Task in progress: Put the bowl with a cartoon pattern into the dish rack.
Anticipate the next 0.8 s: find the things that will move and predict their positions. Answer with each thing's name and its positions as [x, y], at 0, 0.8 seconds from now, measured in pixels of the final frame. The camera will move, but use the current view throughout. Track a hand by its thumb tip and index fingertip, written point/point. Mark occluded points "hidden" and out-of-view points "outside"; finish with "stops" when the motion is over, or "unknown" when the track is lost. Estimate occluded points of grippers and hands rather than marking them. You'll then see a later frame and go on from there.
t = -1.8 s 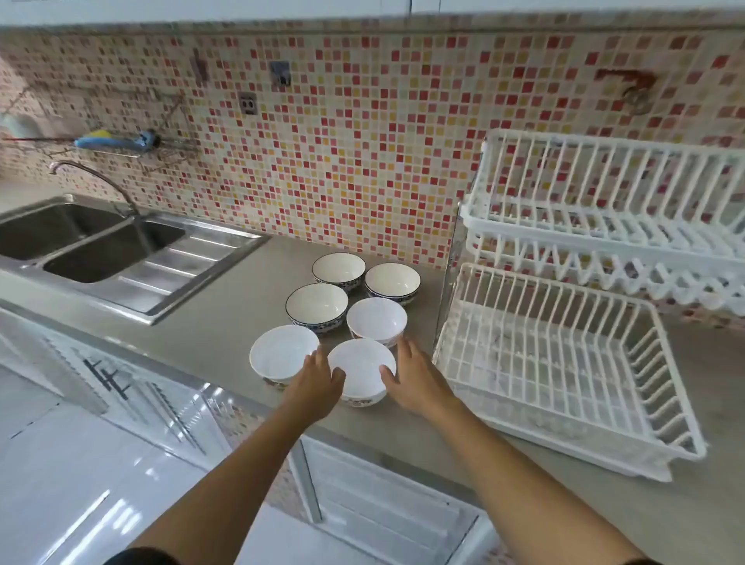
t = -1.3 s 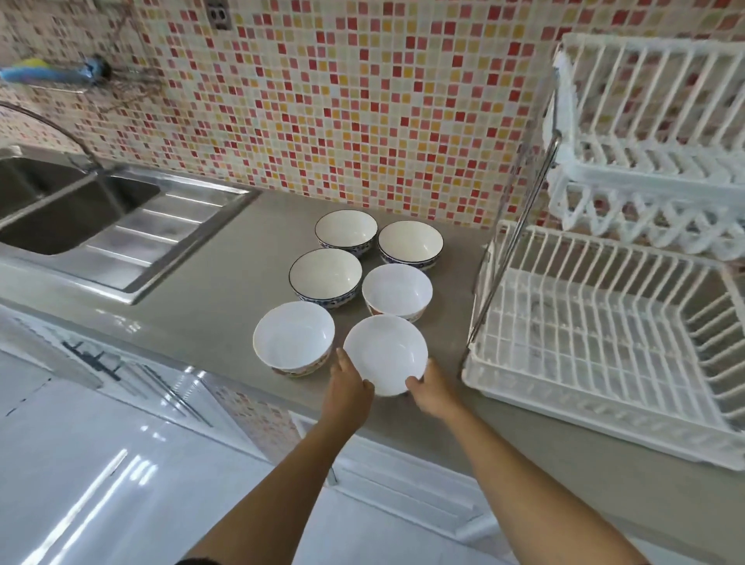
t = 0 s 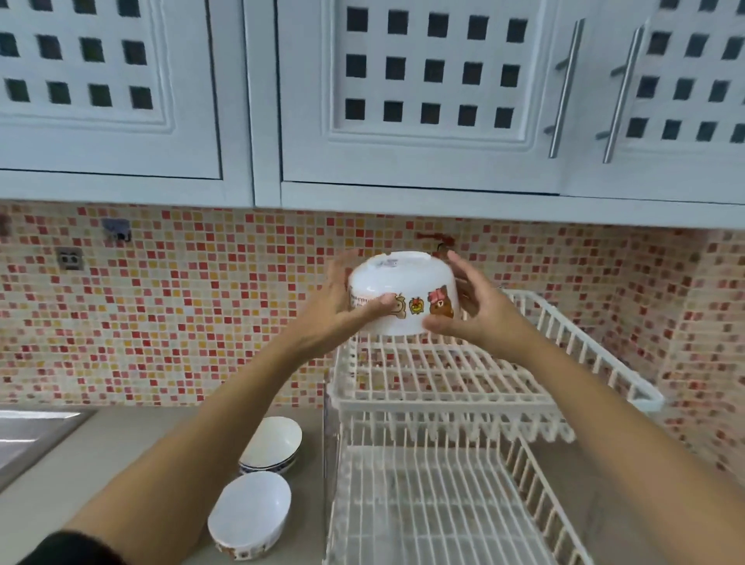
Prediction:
white cartoon bowl: [403, 292] [408, 345]
left hand: [394, 301]/[369, 257] [411, 364]/[386, 310]
right hand: [422, 324]/[444, 253] [419, 371]/[421, 315]

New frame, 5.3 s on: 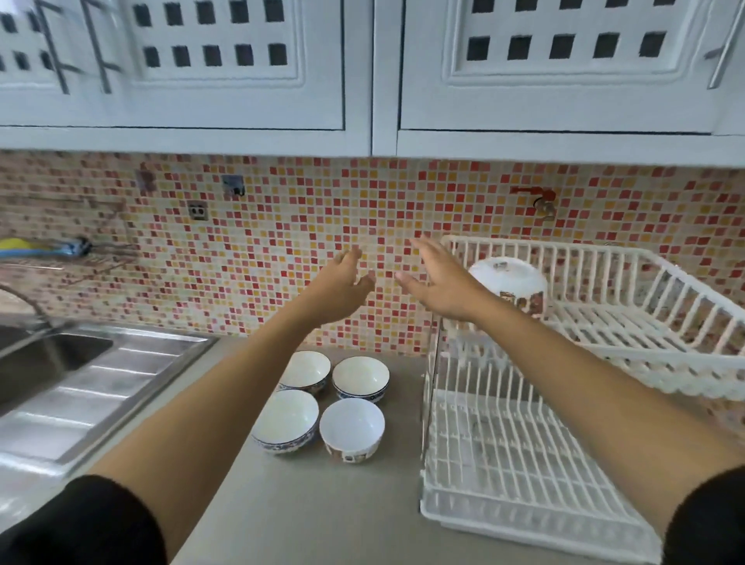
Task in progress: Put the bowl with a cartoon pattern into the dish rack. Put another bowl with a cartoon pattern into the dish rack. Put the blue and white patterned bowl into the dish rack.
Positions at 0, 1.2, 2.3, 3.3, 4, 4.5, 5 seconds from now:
white cartoon bear bowl: [352, 429] [357, 435] [360, 405] [512, 284] [507, 295] [523, 288] [523, 288]
left hand: [375, 276]/[360, 249] [333, 454]/[326, 445] [287, 413]/[300, 395] [527, 332]/[508, 237] [522, 318]/[506, 236] [397, 293]/[376, 234] [273, 409]/[257, 374]
right hand: [391, 272]/[408, 236] [382, 447]/[388, 425] [373, 451]/[401, 407] [541, 330]/[559, 241] [554, 331]/[565, 245] [426, 301]/[445, 240] [307, 419]/[331, 373]

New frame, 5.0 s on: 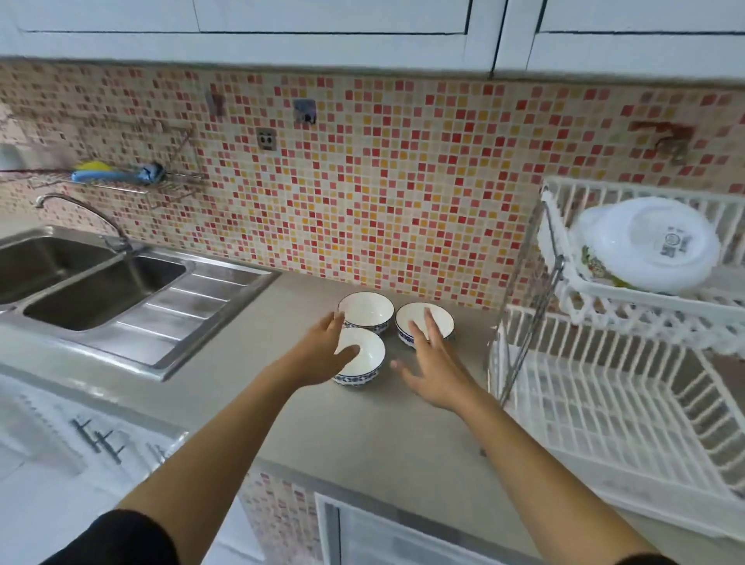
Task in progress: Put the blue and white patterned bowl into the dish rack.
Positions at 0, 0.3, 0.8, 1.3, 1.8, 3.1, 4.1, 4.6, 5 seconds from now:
blue and white floral bowl: [360, 355] [360, 355] [351, 356] [352, 350] [388, 300] outside outside outside outside
left hand: [358, 345]/[338, 311] [339, 366]/[314, 348] [322, 361]/[311, 356] [312, 354]/[316, 350] [344, 288]/[345, 283] outside outside outside outside
right hand: [391, 358]/[413, 317] [374, 361]/[394, 334] [382, 360]/[388, 350] [384, 361]/[386, 350] [440, 305]/[446, 278] outside outside outside outside

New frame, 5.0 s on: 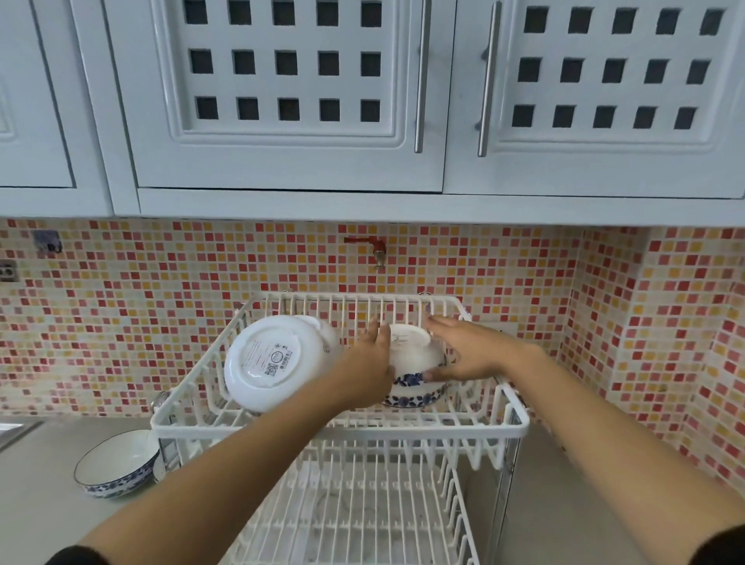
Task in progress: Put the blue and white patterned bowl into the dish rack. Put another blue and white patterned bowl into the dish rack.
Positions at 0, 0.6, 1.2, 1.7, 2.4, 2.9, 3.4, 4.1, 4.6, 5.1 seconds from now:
blue and white floral bowl: [411, 366] [392, 379] stops
blue and white geometric-band bowl: [118, 464] [118, 464] [118, 464] [179, 455] [115, 475] [36, 499] outside [383, 297] [410, 326] [404, 351]
left hand: [393, 360]/[384, 313] [74, 342]/[88, 305] [27, 499]/[33, 490] [133, 475]/[138, 481] unknown
right hand: [416, 374]/[418, 312] [102, 347]/[160, 292] [114, 473]/[167, 441] [198, 450]/[229, 440] unknown

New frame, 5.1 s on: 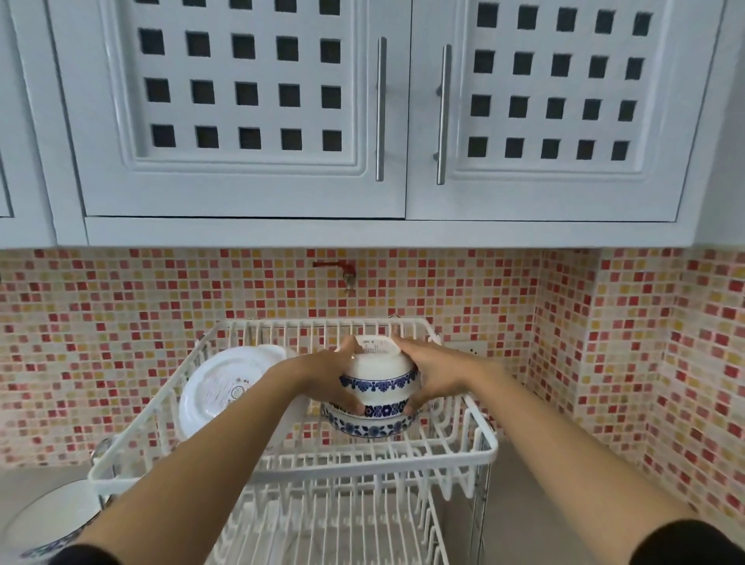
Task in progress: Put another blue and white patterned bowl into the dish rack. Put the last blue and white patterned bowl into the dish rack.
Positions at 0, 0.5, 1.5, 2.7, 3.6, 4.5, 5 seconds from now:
blue and white geometric-band bowl: [375, 377] [361, 391] stops
blue and white floral bowl: [52, 520] [52, 520] [52, 520] [57, 524] outside outside [328, 353]
left hand: [361, 411]/[357, 351] [338, 349]/[337, 308] outside [16, 552]/outside outside outside [323, 407]/[288, 279]
right hand: [399, 417]/[386, 334] [384, 373]/[374, 306] outside/[35, 465] [100, 524]/[111, 516] outside/[5, 503] outside/[109, 310] [357, 428]/[384, 295]

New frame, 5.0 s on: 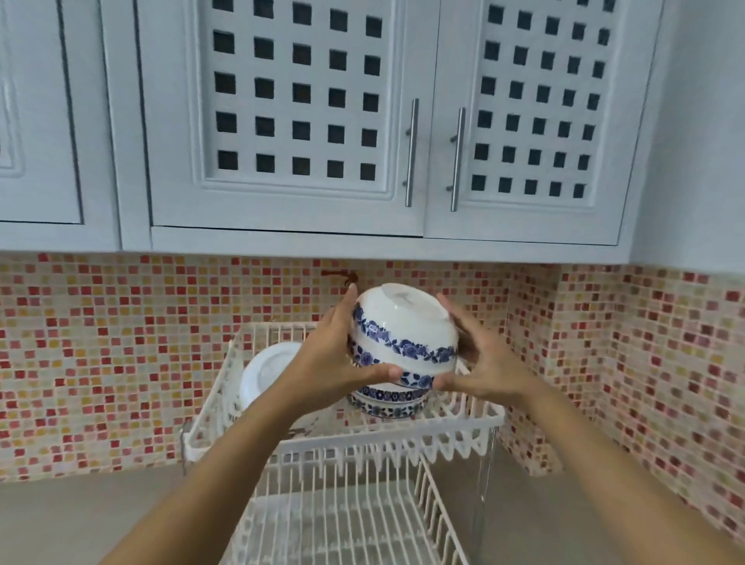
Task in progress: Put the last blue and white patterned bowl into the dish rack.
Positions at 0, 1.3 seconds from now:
blue and white floral bowl: [403, 335] [411, 371]
left hand: [406, 372]/[357, 282] [402, 402]/[369, 329]
right hand: [426, 388]/[434, 294] [430, 402]/[433, 324]

